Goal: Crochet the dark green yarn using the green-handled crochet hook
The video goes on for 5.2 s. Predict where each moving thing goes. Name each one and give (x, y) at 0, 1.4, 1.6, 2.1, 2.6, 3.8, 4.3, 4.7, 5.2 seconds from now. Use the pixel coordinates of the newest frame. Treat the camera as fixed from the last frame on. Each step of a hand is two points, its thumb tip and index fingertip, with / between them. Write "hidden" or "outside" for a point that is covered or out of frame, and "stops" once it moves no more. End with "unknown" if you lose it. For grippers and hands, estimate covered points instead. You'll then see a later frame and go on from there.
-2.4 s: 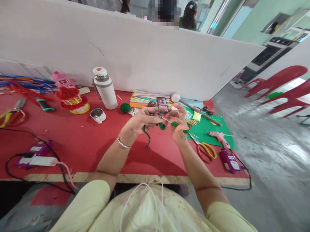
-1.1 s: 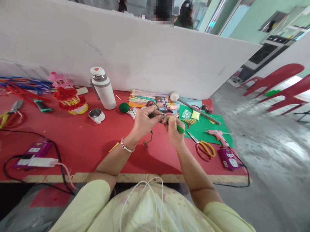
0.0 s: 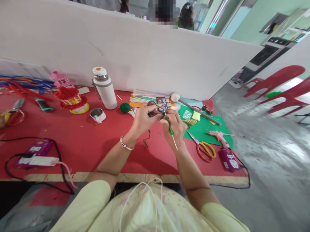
green-handled crochet hook: (170, 128) (180, 120) (180, 120) (181, 122) (168, 131) (181, 125) (176, 127) stops
dark green crocheted yarn strip: (162, 114) (160, 124) (159, 124) (159, 124) (160, 114) (160, 127) (158, 123) (162, 114) (163, 116)
left hand: (162, 115)/(163, 110) (157, 120)/(161, 114) (156, 120)/(161, 114) (156, 120)/(159, 114) (160, 114)/(159, 109) (162, 123)/(163, 119) (165, 117)/(164, 113) (166, 115)/(165, 112) (163, 117)/(165, 113)
right hand: (161, 120)/(161, 119) (170, 114)/(164, 123) (169, 115)/(163, 123) (166, 116)/(162, 125) (160, 121)/(160, 120) (174, 119)/(165, 126) (174, 118)/(164, 123) (169, 120)/(161, 121) (176, 125)/(164, 122)

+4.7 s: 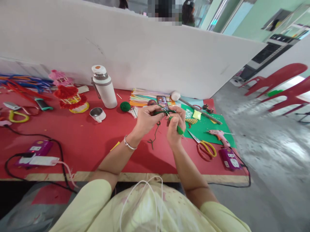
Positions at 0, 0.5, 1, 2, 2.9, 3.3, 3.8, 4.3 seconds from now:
green-handled crochet hook: (177, 128) (177, 127) (180, 127) (184, 127) (183, 121) (181, 123) (183, 124) (175, 129)
dark green crocheted yarn strip: (163, 113) (164, 115) (165, 115) (169, 123) (167, 118) (164, 115) (167, 115) (166, 113)
right hand: (170, 120)/(162, 120) (177, 125)/(165, 121) unknown

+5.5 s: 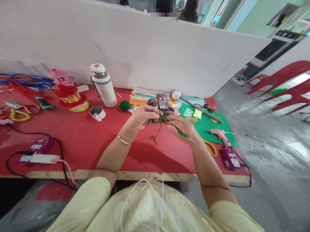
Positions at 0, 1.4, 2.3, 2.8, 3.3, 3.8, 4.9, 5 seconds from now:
green-handled crochet hook: (180, 131) (178, 129) (178, 128) (179, 127) (185, 131) (185, 135) (190, 138) (191, 139)
dark green crocheted yarn strip: (162, 119) (166, 114) (167, 112) (166, 116) (166, 124) (168, 126) (166, 130) (166, 131)
left hand: (160, 117)/(161, 116) (169, 114)/(167, 111) (168, 113)/(166, 109) (166, 116)/(164, 113) (166, 121)/(166, 118) (167, 121)/(166, 118) (166, 125)/(167, 122) (166, 126)/(167, 124)
right hand: (168, 128)/(164, 125) (172, 119)/(164, 123) unknown

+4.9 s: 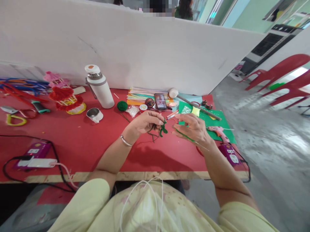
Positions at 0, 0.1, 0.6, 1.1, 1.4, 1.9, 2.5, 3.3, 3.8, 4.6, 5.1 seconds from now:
green-handled crochet hook: (186, 137) (188, 137) (188, 127) (168, 109) (167, 99) (169, 104) (177, 119) (168, 111) (164, 109) (161, 107) (168, 112)
dark green crocheted yarn strip: (163, 129) (162, 130) (167, 127) (162, 118) (167, 112) (170, 116) (169, 125) (169, 121) (169, 120) (169, 119) (164, 125)
left hand: (162, 124)/(164, 121) (163, 125)/(164, 123) (170, 124)/(169, 122) (160, 108)/(157, 109) (155, 103)/(152, 105) (158, 109)/(155, 110) (165, 123)/(165, 122) (161, 119)/(156, 118) (158, 117)/(152, 117) (156, 116)/(151, 118) (159, 118)/(155, 118)
right hand: (173, 130)/(175, 129) (174, 132)/(175, 130) (177, 122)/(170, 131) (165, 124)/(166, 124) (179, 121)/(178, 120) (182, 122)/(183, 120) (173, 123)/(166, 127) (176, 121)/(178, 123) (183, 119)/(181, 121) (186, 118)/(184, 123) (179, 124)/(178, 123)

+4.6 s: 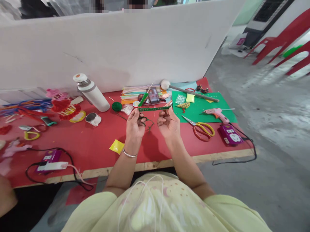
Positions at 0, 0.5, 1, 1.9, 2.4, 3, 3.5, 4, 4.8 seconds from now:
green-handled crochet hook: (144, 99) (150, 102) (159, 110) (174, 117) (177, 116) (177, 120) (176, 121) (170, 121) (169, 121)
dark green crocheted yarn strip: (153, 109) (149, 115) (152, 117) (156, 115) (159, 118) (162, 112) (162, 115) (159, 113) (157, 113)
left hand: (140, 108)/(137, 111) (142, 109)/(140, 111) (148, 112)/(147, 111) (156, 118)/(155, 112) (154, 115)/(156, 115) (159, 114)/(159, 102) (162, 112)/(156, 98) (158, 109)/(150, 98) (155, 110)/(150, 100)
right hand: (169, 105)/(169, 110) (162, 111)/(162, 111) (152, 117)/(154, 114) (162, 110)/(158, 121) (166, 110)/(164, 121) (169, 109)/(162, 117) (169, 110)/(164, 121) (172, 110)/(162, 112) (170, 111)/(159, 111)

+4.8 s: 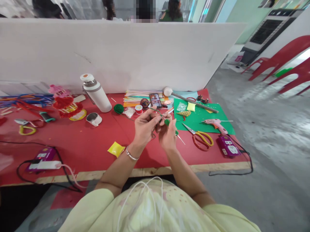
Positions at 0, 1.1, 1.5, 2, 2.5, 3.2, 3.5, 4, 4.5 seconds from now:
green-handled crochet hook: (172, 128) (184, 135) (190, 133) (183, 129) (178, 132) (174, 120) (178, 119) (180, 118) (182, 117)
dark green crocheted yarn strip: (162, 119) (162, 126) (164, 129) (166, 123) (163, 120) (164, 124) (165, 125) (166, 125) (168, 123)
left hand: (161, 116)/(156, 107) (159, 125)/(160, 117) (160, 127)/(164, 121) (169, 124)/(168, 117) (163, 122)/(162, 114) (162, 129)/(162, 124) (161, 128)/(162, 124) (158, 125)/(158, 125) (159, 124)/(159, 124)
right hand: (175, 118)/(163, 117) (171, 132)/(165, 131) (176, 130)/(170, 133) (176, 122)/(167, 128) (171, 123)/(164, 125) (173, 110)/(164, 118) (173, 111)/(166, 120) stops

